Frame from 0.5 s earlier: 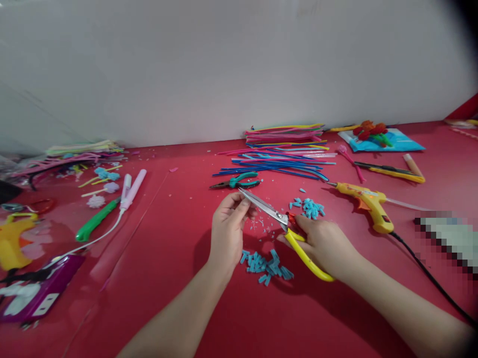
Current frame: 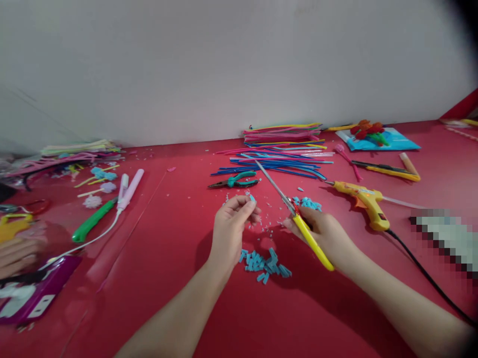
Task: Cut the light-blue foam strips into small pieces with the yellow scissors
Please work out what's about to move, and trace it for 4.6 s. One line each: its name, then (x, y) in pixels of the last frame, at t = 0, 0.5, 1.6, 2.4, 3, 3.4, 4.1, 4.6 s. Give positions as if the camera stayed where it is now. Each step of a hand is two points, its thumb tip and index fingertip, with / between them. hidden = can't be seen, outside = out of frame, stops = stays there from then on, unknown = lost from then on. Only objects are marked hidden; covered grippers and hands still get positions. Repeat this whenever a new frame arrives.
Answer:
yellow-handled scissors: (296, 216) (301, 211) (315, 192) (300, 205) (294, 211) (292, 214) (297, 211) (294, 208)
small light-blue piece: (252, 199) (287, 229) hidden hidden hidden hidden hidden hidden
small light-blue piece: hidden hidden hidden hidden (275, 235) (281, 228) (284, 226) (275, 217)
left hand: (227, 203)/(228, 205) (259, 230)/(257, 229) (229, 208)/(235, 212) (247, 252)/(249, 256) (245, 229)/(246, 229) (246, 230)/(247, 231) (256, 225)/(255, 225) (243, 219)/(244, 223)
right hand: (262, 224)/(273, 229) (265, 225)/(269, 227) (293, 199)/(296, 203) (276, 215)/(285, 216) (268, 224)/(270, 225) (264, 226)/(267, 226) (263, 226)/(268, 226) (263, 222)/(261, 219)

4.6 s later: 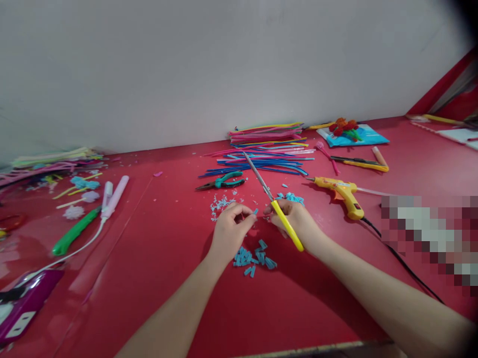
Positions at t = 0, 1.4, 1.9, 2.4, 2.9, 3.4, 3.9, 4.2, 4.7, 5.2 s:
yellow-handled scissors: (273, 202) (268, 209) (275, 210) (268, 216) (267, 216) (268, 215) (267, 215) (268, 214) (282, 199) (277, 205)
small light-blue piece: (256, 212) (265, 220) (237, 196) (225, 194) (225, 194) (224, 193) (224, 193) (224, 192) (265, 218) (266, 221)
left hand: (227, 215)/(228, 219) (233, 222)/(237, 221) (213, 204)/(211, 202) (206, 201)/(205, 198) (205, 201)/(204, 200) (204, 200)/(203, 198) (204, 200)/(204, 198) (203, 199)/(204, 196) (241, 221)/(245, 225) (241, 224)/(241, 223)
right hand: (246, 217)/(244, 214) (242, 219)/(252, 220) (247, 220)/(255, 216) (244, 226)/(254, 222) (245, 228)/(255, 223) (245, 226)/(257, 221) (246, 225)/(257, 221) (248, 223)/(258, 220) (242, 216)/(245, 216) (247, 220)/(251, 221)

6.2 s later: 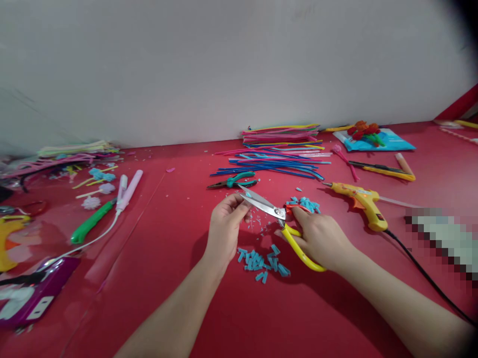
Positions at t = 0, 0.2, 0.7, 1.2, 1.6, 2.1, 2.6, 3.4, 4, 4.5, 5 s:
yellow-handled scissors: (285, 220) (286, 220) (286, 221) (287, 218) (307, 203) (298, 211) (291, 218) (282, 222) (282, 222) (284, 221) (289, 216)
small light-blue piece: (246, 197) (246, 197) (246, 195) (246, 195) (281, 222) (286, 228) (262, 205) (242, 199) (241, 197) (242, 196) (264, 205)
left hand: (223, 202)/(225, 203) (224, 202)/(224, 204) (225, 202)/(225, 202) (224, 200)/(224, 199) (256, 226)/(255, 230) (258, 229)/(257, 229) (240, 211)/(236, 210) (222, 204)/(220, 201) (221, 203)/(219, 201) (221, 203)/(220, 201) (238, 210)/(237, 209)
right hand: (259, 228)/(272, 225) (261, 228)/(271, 224) (261, 229)/(272, 226) (263, 227)/(275, 226) (263, 218)/(260, 220) (262, 226)/(268, 228) (258, 227)/(270, 225) (255, 230)/(269, 228) (257, 229)/(269, 227) (258, 227)/(271, 227) (259, 223)/(265, 225)

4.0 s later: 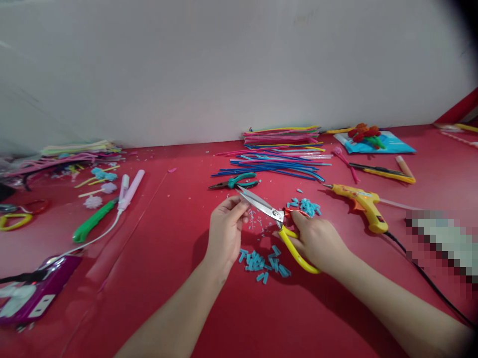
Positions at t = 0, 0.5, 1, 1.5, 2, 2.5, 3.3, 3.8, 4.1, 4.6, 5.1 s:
yellow-handled scissors: (283, 223) (284, 222) (290, 217) (299, 214) (290, 218) (285, 221) (286, 223) (290, 219) (303, 211) (315, 200) (311, 197)
small light-blue piece: (243, 198) (243, 197) (265, 206) (283, 228) (257, 202) (245, 198) (244, 197) (260, 204) (282, 227) (292, 218) hidden
left hand: (222, 204)/(221, 202) (222, 203)/(222, 202) (239, 211)/(238, 209) (259, 231)/(259, 230) (232, 207)/(230, 204) (224, 203)/(223, 201) (223, 202)/(222, 199) (234, 208)/(234, 208) (254, 229)/(255, 230) (256, 224)/(253, 231) (235, 214)/(238, 207)
right hand: (258, 229)/(270, 228) (258, 228)/(272, 228) (260, 224)/(266, 226) (260, 224)/(266, 228) (260, 228)/(271, 224) (256, 230)/(271, 227) (258, 229)/(272, 229) (260, 225)/(268, 228) (260, 223)/(261, 225) (269, 210)/(276, 218) (292, 204)/(294, 204)

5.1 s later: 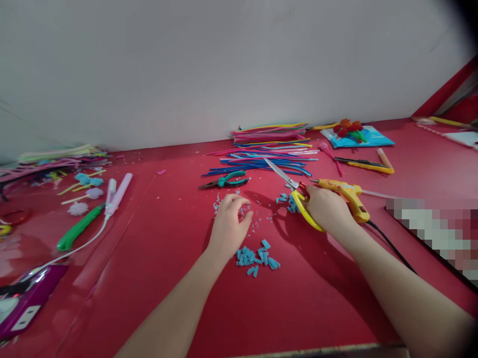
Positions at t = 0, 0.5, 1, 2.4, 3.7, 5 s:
yellow-handled scissors: (296, 190) (303, 182) (301, 185) (288, 191) (280, 199) (277, 215)
small light-blue piece: hidden hidden hidden hidden (263, 216) (238, 196)
left hand: (224, 210)/(226, 204) (258, 218)/(241, 184) (223, 200)/(214, 175) (235, 241)/(242, 236) (239, 219)/(238, 222) (217, 202)/(215, 200)
right hand: (278, 198)/(281, 198) (275, 191)/(278, 195) (271, 192)/(275, 196) (256, 198)/(263, 202) (243, 213)/(245, 218) (248, 224)/(261, 220)

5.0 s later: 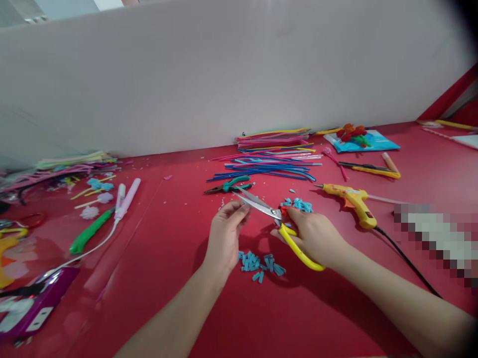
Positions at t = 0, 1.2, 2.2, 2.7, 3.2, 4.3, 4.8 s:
small light-blue piece: (243, 202) (238, 204) (255, 211) (277, 232) (250, 210) (238, 205) (237, 204)
left hand: (222, 207)/(221, 205) (219, 210)/(218, 208) (233, 217)/(233, 215) (253, 234)/(255, 236) (229, 215)/(228, 212) (219, 210)/(217, 208) (219, 210)/(217, 208)

